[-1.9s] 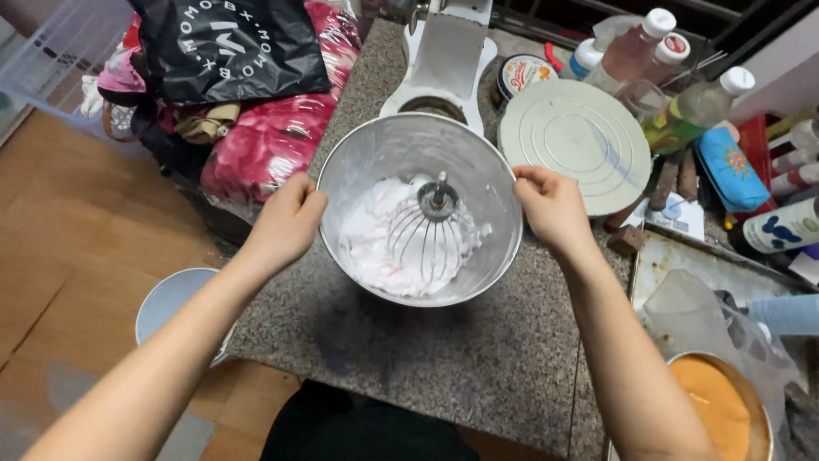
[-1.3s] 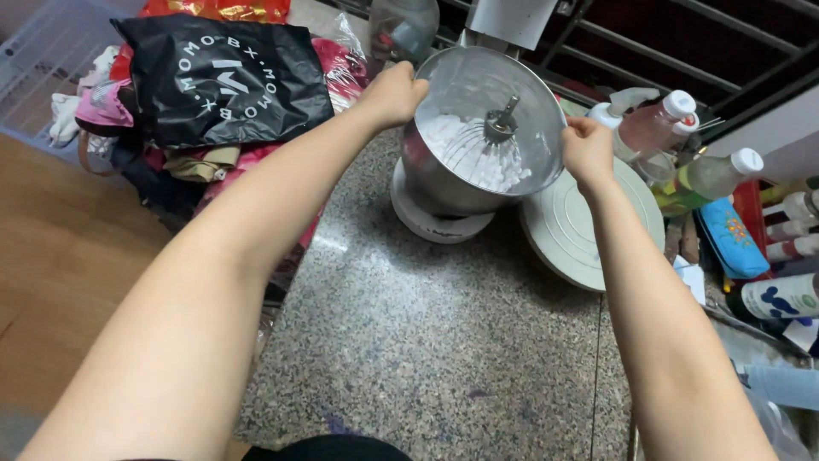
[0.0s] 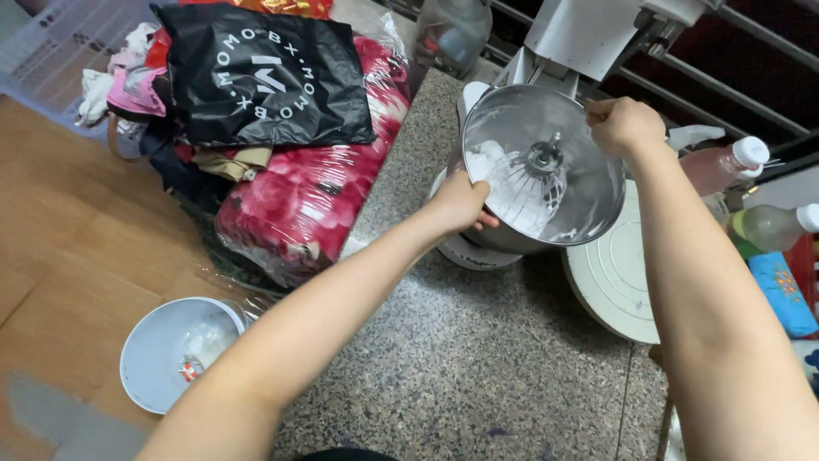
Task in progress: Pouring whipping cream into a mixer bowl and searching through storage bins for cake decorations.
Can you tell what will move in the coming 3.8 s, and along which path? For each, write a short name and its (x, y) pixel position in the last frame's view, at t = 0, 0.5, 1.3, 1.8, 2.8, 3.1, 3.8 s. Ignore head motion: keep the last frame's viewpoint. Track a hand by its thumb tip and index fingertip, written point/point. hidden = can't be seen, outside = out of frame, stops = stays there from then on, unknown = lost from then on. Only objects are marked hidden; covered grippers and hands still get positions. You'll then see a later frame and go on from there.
steel mixing bowl: (537, 170) (541, 162) (584, 146) (579, 143) stops
wire whisk attachment: (534, 179) (536, 171) (564, 166) (572, 169) (582, 117) stops
left hand: (486, 184)/(486, 186) (467, 163)/(458, 174) (511, 137)/(474, 90) (568, 123)/(564, 112) (607, 6)/(580, 50) (597, 6)/(580, 47) outside/(604, 41)
right hand: (595, 118)/(589, 104) (607, 115)/(606, 106) (553, 162)/(579, 123) (561, 146)/(601, 119) (608, 43)/(643, 82) (604, 42)/(646, 70) (614, 53)/(631, 76)

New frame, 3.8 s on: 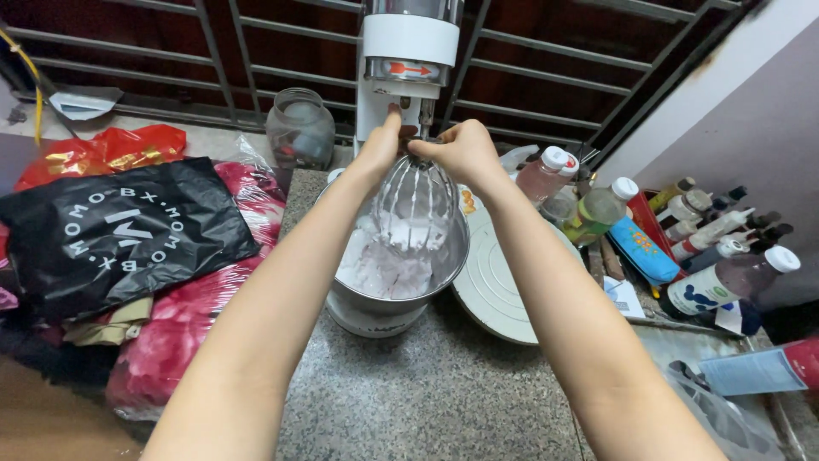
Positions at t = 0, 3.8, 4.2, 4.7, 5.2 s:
wire whisk attachment: (415, 202) (431, 246) stops
white tilt-head stand mixer: (402, 79) (398, 67) (409, 62) (410, 112) (411, 111)
left hand: (394, 105)/(419, 133) (346, 165)/(344, 175) (350, 159)/(347, 174) (343, 156)/(340, 163) (404, 25)/outside
right hand: (411, 152)/(435, 161) outside (394, 82)/(445, 35) (378, 184)/(421, 147) (383, 190)/(428, 148)

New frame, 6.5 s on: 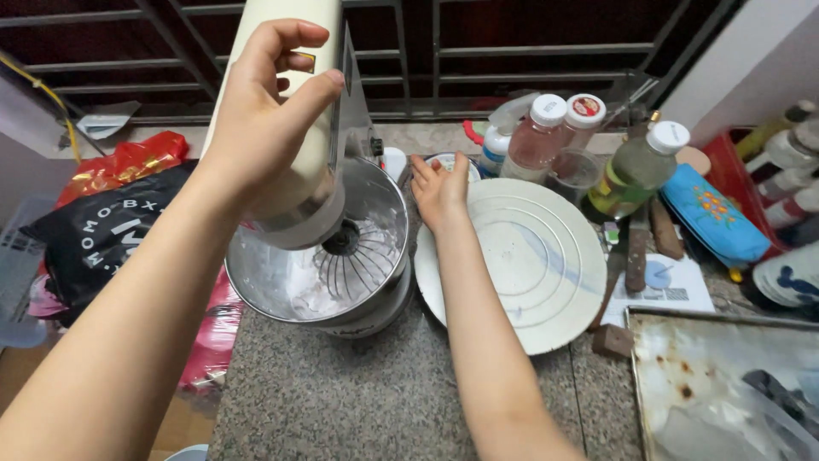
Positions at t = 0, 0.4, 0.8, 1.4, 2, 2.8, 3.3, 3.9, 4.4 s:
dark patterned cloth: (778, 400) (778, 400) (778, 400) outside outside outside outside outside outside
left hand: (336, 86)/(323, 41) (369, 143)/(348, 110) outside/(396, 424) (447, 457)/(462, 440) (467, 439)/(514, 432) outside outside outside outside
right hand: (458, 155)/(432, 168) (513, 368)/(492, 362) outside outside outside outside outside outside outside

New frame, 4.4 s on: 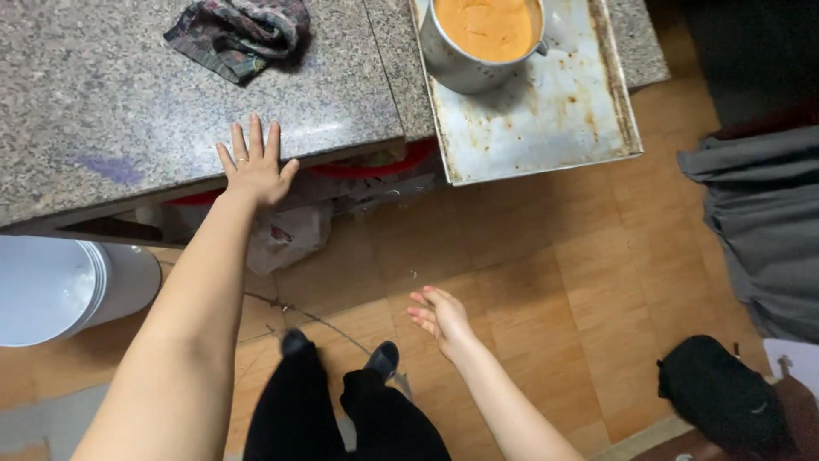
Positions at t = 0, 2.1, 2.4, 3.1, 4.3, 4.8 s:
white square cake board: hidden (397, 204) (401, 263) (386, 278) (316, 167) (316, 167)
red plastic basket of decorations: (195, 197) (195, 197) (195, 197) (195, 197) (195, 197) (221, 201)
right hand: (428, 290)/(424, 286) (381, 224)/(382, 218) (408, 282)/(414, 266) (468, 348)/(454, 313) (308, 189)/(304, 185) (301, 190)/(312, 181)

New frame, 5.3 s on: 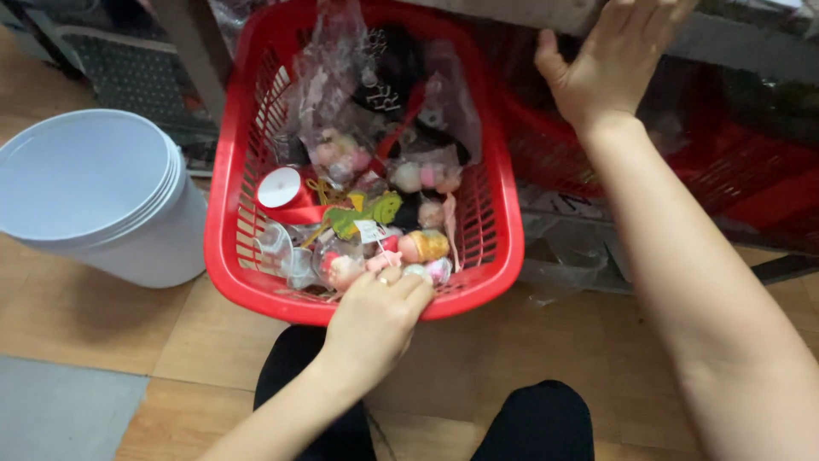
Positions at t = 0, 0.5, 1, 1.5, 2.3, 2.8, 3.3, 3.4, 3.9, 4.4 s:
red plastic basket of decorations: (365, 166) (352, 196) (346, 199) (347, 192) (358, 178) (368, 173) (344, 163) (348, 165) (351, 179) (357, 183)
clear bag of red and white balls: (346, 265) (346, 265) (346, 265) (353, 215) (439, 59) outside hidden hidden hidden hidden
red ribbon spool: (284, 192) (284, 192) (284, 192) (284, 192) (284, 192) (284, 192) (284, 192) (284, 192) (287, 187) (307, 152)
left hand: (414, 312)/(420, 298) (390, 330)/(404, 313) (298, 274)/(318, 247) (327, 223)/(325, 194) (403, 47)/(402, 22) outside unknown
right hand: (553, 48)/outside (452, 178)/(482, 114) (470, 152)/(463, 105) (472, 155)/(470, 110) (475, 144)/(477, 126) (470, 127)/(473, 123) (466, 124)/(468, 112) (469, 124)/(470, 105) (469, 139)/(471, 107) (467, 142)/(468, 104)

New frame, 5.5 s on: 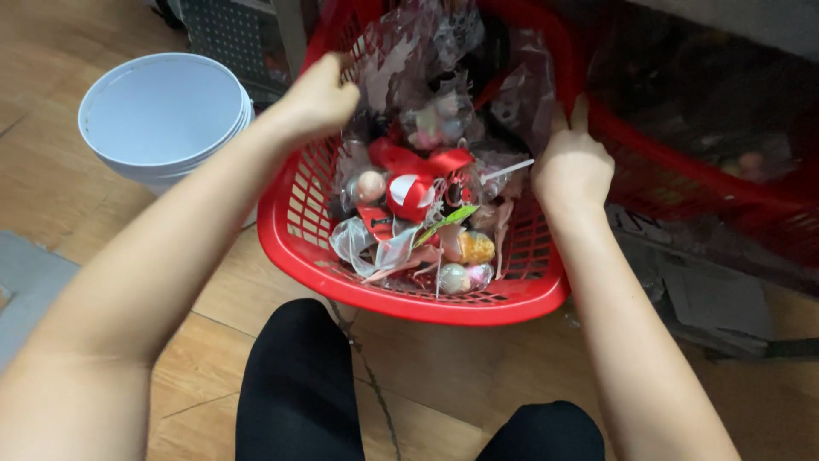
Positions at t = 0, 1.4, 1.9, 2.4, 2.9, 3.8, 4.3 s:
red ribbon spool: (411, 195) (411, 195) (411, 195) (433, 164) (392, 216) stops
left hand: (353, 84)/(361, 69) (426, 79)/(439, 48) (399, 175)/(405, 154) (495, 200)/(519, 176) (433, 146)/(433, 121) (449, 141)/(449, 132) (441, 132)/(442, 115)
right hand: (554, 150)/(559, 110) (561, 153)/(567, 107) (556, 157)/(565, 111) (556, 156)/(566, 114) (555, 165)/(565, 116) (544, 170)/(558, 119) (543, 170)/(559, 118)

